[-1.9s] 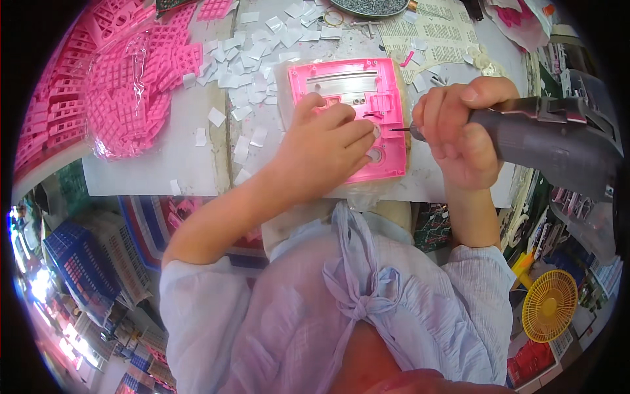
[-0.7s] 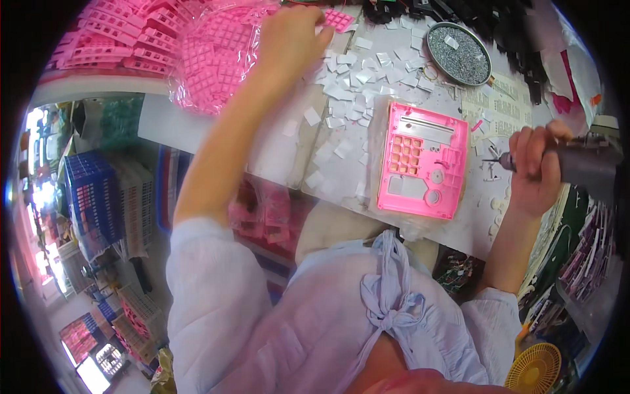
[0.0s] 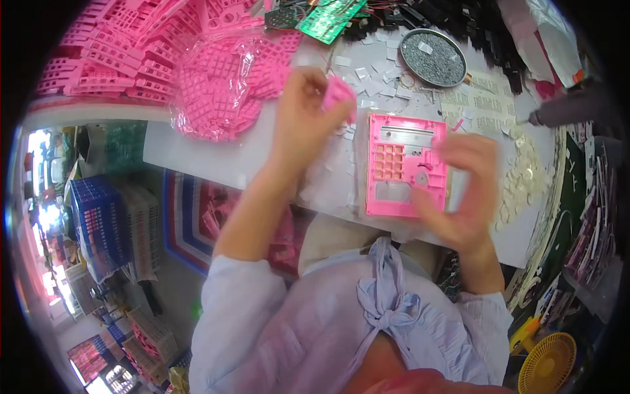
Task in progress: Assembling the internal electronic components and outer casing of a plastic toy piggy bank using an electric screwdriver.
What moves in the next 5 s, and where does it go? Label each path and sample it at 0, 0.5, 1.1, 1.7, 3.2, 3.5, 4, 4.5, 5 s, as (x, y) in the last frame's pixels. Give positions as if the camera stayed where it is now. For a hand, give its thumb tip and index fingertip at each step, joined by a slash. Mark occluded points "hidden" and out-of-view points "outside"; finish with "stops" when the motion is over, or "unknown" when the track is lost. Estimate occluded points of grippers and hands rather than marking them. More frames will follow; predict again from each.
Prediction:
pink button keypad: (339, 98) (388, 187) (392, 162) stops
brown and green circuit board with wires: (330, 18) (330, 18) (330, 18) (341, 10) (392, 154) (377, 158) (363, 137) (376, 158) (391, 250)
left hand: (345, 102)/(328, 82) (358, 192)/(366, 173) (329, 143)/(331, 139) (317, 17)/(311, 32) (324, 227)/(363, 165) (344, 204)/(351, 138) (349, 143)/(370, 130) (360, 171)/(374, 143) (383, 250)/(399, 243)
right hand: (418, 190)/(441, 157) (399, 190)/(399, 174) (401, 173)/(404, 134) (383, 224)/(382, 161) (416, 146)/(413, 127) (410, 145)/(405, 128) (424, 131)/(410, 136) (417, 148)/(397, 145) (485, 253)/(497, 223)

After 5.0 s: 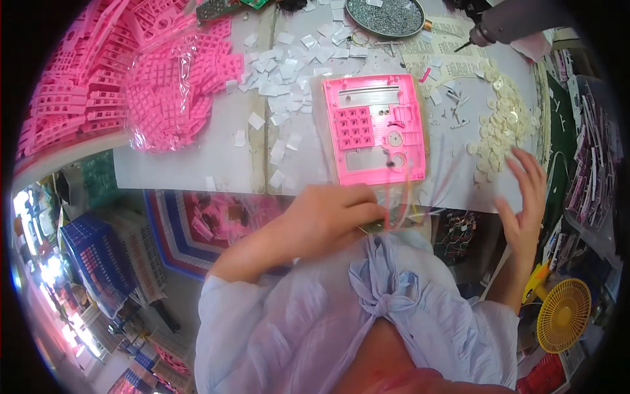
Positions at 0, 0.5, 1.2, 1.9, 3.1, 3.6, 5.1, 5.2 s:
gray electric screwdriver: (522, 18) (522, 18) (522, 18) (522, 18) (537, 54) (525, 130) (479, 88) (478, 86)
brown and green circuit board with wires: (370, 226) (370, 143) (358, 125) stops
left hand: (366, 225)/(381, 214) (354, 208)/(362, 171) (346, 171)/(345, 145) (357, 178)/(357, 141) (396, 38)/(388, 36) (386, 149)/(378, 142) (361, 156)/(364, 145) (361, 155)/(364, 144)
right hand: (478, 209)/(486, 173) (375, 147)/(355, 121) (364, 123)/(359, 94) (463, 110)/(456, 84) (484, 43)/(470, 10) (462, 141)/(451, 93) (365, 101)/(382, 87) (362, 102)/(381, 87)

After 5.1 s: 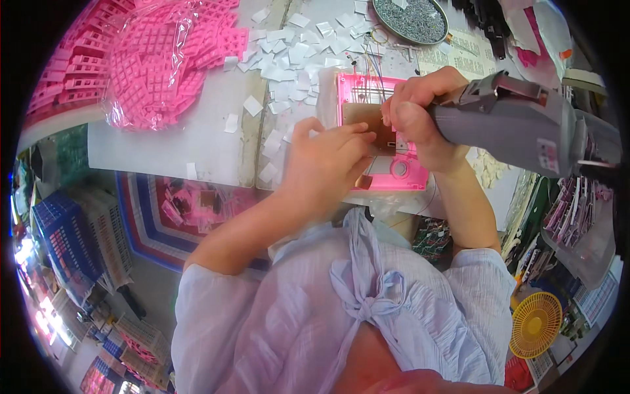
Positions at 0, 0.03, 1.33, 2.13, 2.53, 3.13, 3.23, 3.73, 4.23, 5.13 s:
gray electric screwdriver: (507, 120) (507, 118) (490, 167) (509, 151) (468, 96) (559, 77) stops
left hand: (361, 159)/(368, 148) (362, 157)/(368, 147) (412, 9)/(404, 10) (354, 150)/(351, 142) (363, 193)/(354, 179) (353, 163)/(357, 158) (352, 157)/(357, 151) (354, 146)/(366, 130) (349, 147)/(351, 138) (356, 154)/(356, 147)
right hand: (391, 107)/(410, 96) (388, 108)/(409, 96) (385, 172)/(399, 144) (421, 167)/(421, 117) (338, 107)/(353, 91) (363, 152)/(349, 133) (367, 151)/(358, 139) (372, 146)/(373, 137) (375, 142)/(380, 139) (375, 153)/(377, 141)

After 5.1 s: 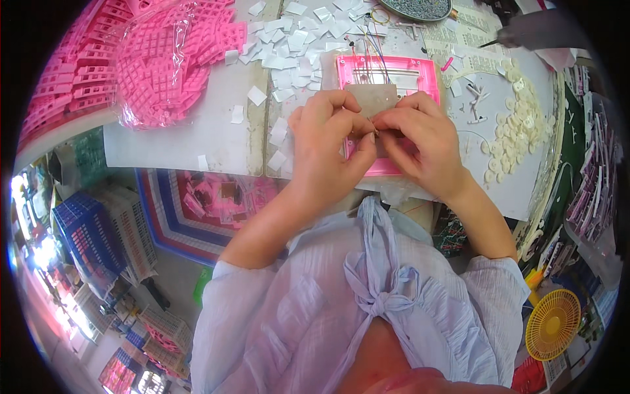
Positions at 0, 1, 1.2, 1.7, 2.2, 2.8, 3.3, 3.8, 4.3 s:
left hand: (363, 138)/(362, 131) (363, 140)/(363, 131) (364, 138)/(363, 131) (364, 139)/(362, 133) (365, 148)/(364, 142) (333, 176)/(330, 168) (361, 119)/(355, 114) (397, 161)/(399, 154) (353, 169)/(363, 154)
right hand: (384, 136)/(383, 123) (383, 142)/(381, 128) (384, 142)/(385, 128) (385, 163)/(382, 150) (385, 162)/(382, 149) (384, 165)/(375, 146) (381, 182)/(367, 152) (417, 169)/(413, 147) (426, 179)/(428, 170)

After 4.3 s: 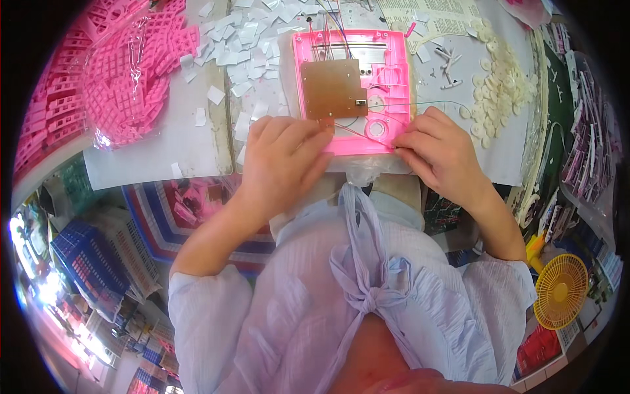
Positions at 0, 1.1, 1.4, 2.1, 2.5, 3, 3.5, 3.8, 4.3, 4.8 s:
left hand: (323, 153)/(330, 135) (370, 177)/(388, 152) (366, 179)/(375, 156) (332, 30)/(328, 22) (341, 45)/(342, 37) (340, 51)/(339, 46) (361, 66)/(363, 61) (355, 64)/(354, 59) (358, 74)/(354, 67) (358, 79)/(355, 70)
right hand: (402, 153)/(402, 143) (408, 159)/(396, 139) (414, 168)/(403, 152) (352, 88)/(343, 77) (370, 47)/(367, 35) (380, 88)/(383, 86) (379, 104)/(382, 97) (378, 99)/(381, 94) (380, 97)/(386, 92) (378, 96)/(385, 91)

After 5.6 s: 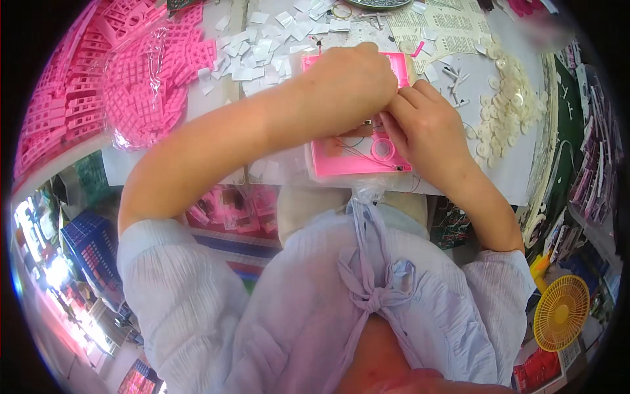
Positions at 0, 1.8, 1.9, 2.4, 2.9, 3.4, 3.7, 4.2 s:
black plastic battery holder: hidden hidden hidden hidden hidden outside outside (359, 92)
left hand: (360, 96)/(359, 87) (328, 30)/(314, 29) (320, 31)/(306, 32) (345, 74)/(341, 67) (341, 78)/(342, 74) (338, 88)/(339, 84) (325, 88)/(326, 85) (320, 83)/(320, 77)
right hand: (388, 115)/(394, 111) (396, 99)/(383, 81) (398, 96)/(386, 78) (364, 73)/(356, 54) (365, 78)/(355, 61) outside outside (384, 122)/(371, 75)

